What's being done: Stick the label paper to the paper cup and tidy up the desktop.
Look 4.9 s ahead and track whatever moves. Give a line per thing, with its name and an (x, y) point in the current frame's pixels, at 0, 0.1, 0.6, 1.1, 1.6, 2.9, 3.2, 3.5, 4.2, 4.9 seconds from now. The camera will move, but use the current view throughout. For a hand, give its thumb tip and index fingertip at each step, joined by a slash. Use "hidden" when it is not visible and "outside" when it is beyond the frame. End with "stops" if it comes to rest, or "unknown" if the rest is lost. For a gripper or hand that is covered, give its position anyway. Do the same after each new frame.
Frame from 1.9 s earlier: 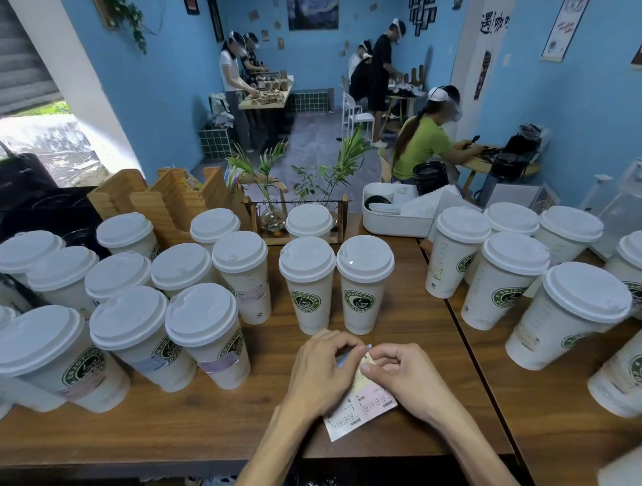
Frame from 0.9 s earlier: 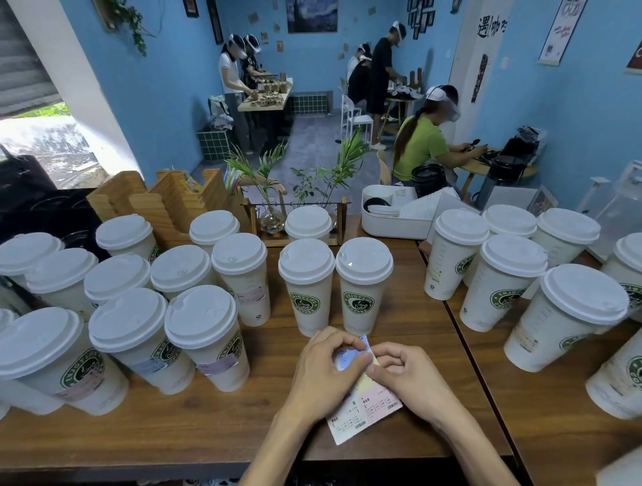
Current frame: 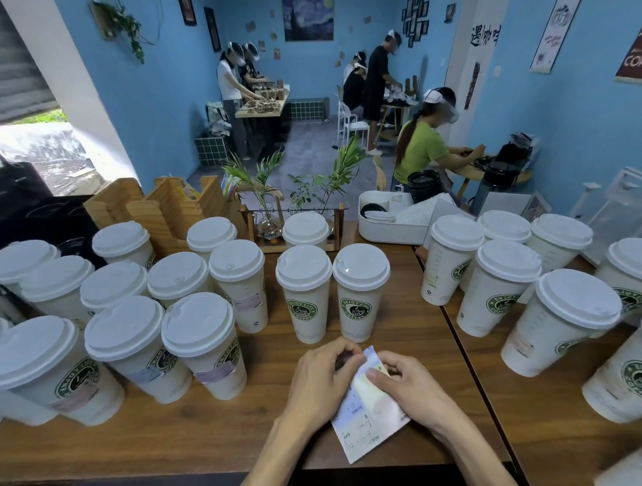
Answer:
label sheet: (368, 411) (371, 412) (376, 414) (397, 406) (412, 387) stops
blue label sticker: (365, 357) (367, 356) (360, 357) (346, 351) (372, 342) (370, 340) (369, 327) (365, 319) (365, 312) (364, 310)
yellow label sticker: (375, 386) (378, 386) (381, 390) (404, 387) hidden hidden hidden hidden hidden hidden
left hand: (362, 356)/(360, 358) (361, 355)/(360, 356) (356, 349)/(363, 352) (342, 341)/(347, 349) (368, 349)/(367, 350) (361, 339)/(358, 339) (358, 323)/(356, 325) (355, 317)/(355, 319) (357, 313)/(355, 313) (354, 306)/(340, 298)
right hand: (366, 369)/(358, 370) (368, 369)/(359, 368) (374, 372)/(366, 368) (402, 373)/(395, 371) (380, 336)/(377, 360) (376, 339)/(379, 340) (373, 325)/(376, 328) (371, 319)/(376, 321) (369, 311)/(374, 312) (368, 311)/(393, 293)

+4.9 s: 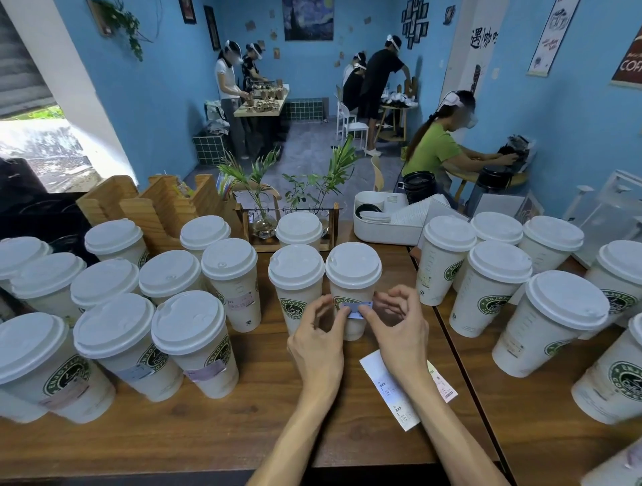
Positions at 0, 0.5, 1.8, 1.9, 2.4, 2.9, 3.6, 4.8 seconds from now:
label sheet: (403, 387) (403, 387) (403, 387) (403, 387) (406, 388) (398, 407) (363, 400) (353, 405)
yellow label sticker: hidden hidden (411, 374) (411, 374) (419, 374) (408, 391) (376, 375) (362, 375)
left hand: (346, 306)/(333, 297) (351, 308)/(335, 291) (354, 328)/(339, 304) (354, 336)/(342, 316) (405, 385)/(393, 353) (389, 390)/(394, 368) (362, 372)/(364, 371) (354, 368)/(362, 367)
right hand: (360, 311)/(385, 293) (367, 310)/(378, 279) (392, 319)/(392, 292) (403, 327)/(399, 305) (404, 371)/(405, 342) (396, 400)/(409, 385) (374, 380)/(370, 375) (358, 369)/(355, 375)

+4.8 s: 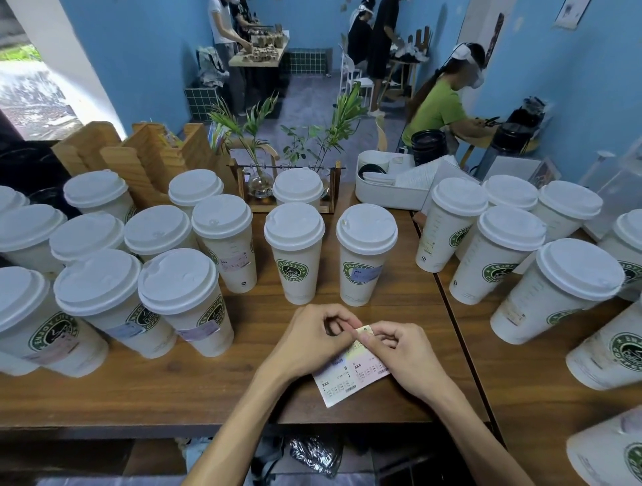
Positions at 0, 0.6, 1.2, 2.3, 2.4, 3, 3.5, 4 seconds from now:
label sheet: (350, 368) (349, 359) (349, 350) (356, 336) (359, 340) (360, 336) (363, 338) (353, 349)
yellow label sticker: (360, 339) (354, 330) (348, 320) (359, 312) (362, 314) (366, 317) (375, 313) (360, 328)
left hand: (352, 332)/(360, 331) (347, 325)/(353, 318) (349, 332)/(355, 317) (360, 339)/(362, 305) (349, 336)/(353, 304) (357, 333)/(366, 310) (369, 347)/(364, 308) (361, 342)/(361, 316)
right hand: (356, 333)/(352, 338) (363, 344)/(357, 341) (363, 340)/(378, 329) (369, 326)/(369, 330) (371, 328)/(379, 338) (360, 334)/(351, 328) (364, 336)/(353, 320) (361, 335)/(349, 336)

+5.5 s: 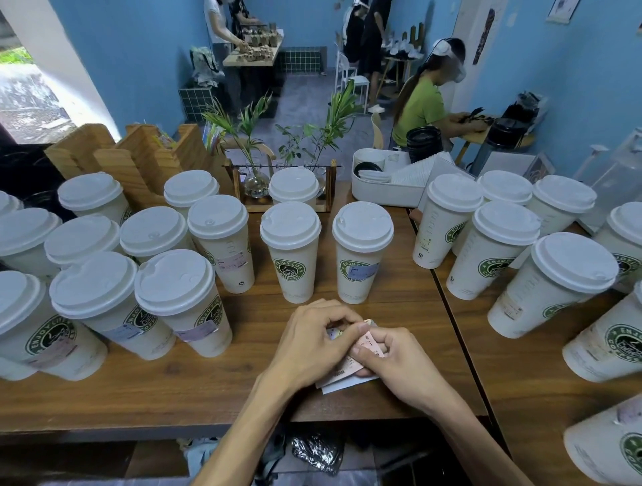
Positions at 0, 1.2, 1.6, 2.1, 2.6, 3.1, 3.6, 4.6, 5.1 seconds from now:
label sheet: (353, 361) (392, 348) stops
yellow label sticker: (365, 326) (344, 311) (335, 318) (315, 328) (295, 307) (285, 289) (288, 275) stops
left hand: (367, 324)/(364, 329) (343, 312)/(341, 317) (345, 334)/(343, 327) (318, 331)/(312, 317) (291, 307)/(284, 304) (278, 284)/(276, 285) (284, 275)/(283, 276) (282, 269)/(254, 249) (268, 267)/(264, 245)
right hand: (350, 347)/(347, 355) (410, 340)/(425, 337) (345, 319)/(343, 315) (326, 323)/(324, 318) (305, 302)/(309, 299) (300, 281)/(300, 282) (302, 271)/(303, 273) (297, 266)/(316, 250) (311, 265)/(316, 246)

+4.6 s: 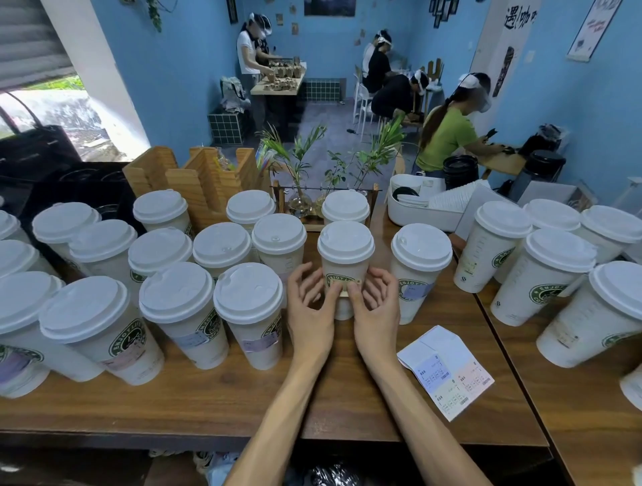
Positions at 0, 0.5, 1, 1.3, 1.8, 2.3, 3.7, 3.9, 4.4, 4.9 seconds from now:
blue label sticker: (415, 291) (415, 291) (415, 291) (415, 291) (415, 291) (415, 291) (351, 279) stops
yellow label sticker: (342, 290) (344, 290) (342, 287) (340, 287) (341, 287) (341, 287) (316, 312) (317, 314) (326, 314) (326, 314)
white lidded paper cup: (416, 274) (416, 274) (416, 274) (416, 274) (416, 274) (416, 274) (358, 262) (360, 263) (380, 271) (380, 271)
white lidded paper cup: (345, 269) (345, 270) (345, 270) (344, 270) (344, 270) (345, 270) (318, 292) (319, 293) (334, 293) (334, 293)
left hand: (337, 286)/(312, 266) (323, 284)/(319, 263) (333, 293)/(320, 264) (327, 291)/(318, 265) (332, 291)/(317, 265) (349, 302)/(314, 274) (335, 323)/(291, 309) (335, 326)/(291, 311) (344, 336)/(317, 344) (423, 317)/(414, 307)
right hand: (350, 284)/(370, 270) (363, 283)/(369, 265) (356, 295)/(369, 269) (354, 291)/(369, 269) (358, 294)/(369, 270) (412, 312)/(417, 302) (335, 298)/(359, 260) (336, 296)/(358, 260) (361, 303)/(387, 259) (455, 303)/(485, 276)

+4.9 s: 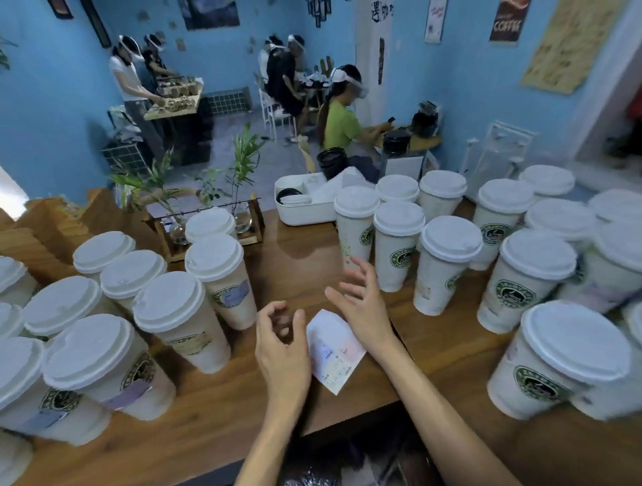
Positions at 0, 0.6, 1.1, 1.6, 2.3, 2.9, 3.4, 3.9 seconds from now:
white lidded paper cup: (554, 361) (554, 361) (554, 361) (554, 361) (526, 352) (530, 340) (520, 336) (517, 332)
white lidded paper cup: (619, 369) (619, 369) (619, 369) (619, 369) (619, 369) (619, 369) (619, 369) outside
left hand: (297, 313)/(287, 306) (382, 267)/(368, 245) (404, 299)/(389, 276) (469, 365)/(479, 339) (522, 408)/(509, 339) (531, 409)/(503, 338) (530, 403)/(496, 332) (527, 397)/(489, 328)
right hand: (326, 291)/(349, 257) (401, 305)/(431, 281) (429, 361)/(456, 342) (513, 413)/(580, 413) (499, 401)/(538, 385) (540, 411)/(584, 406) (558, 398)/outside (566, 364)/outside

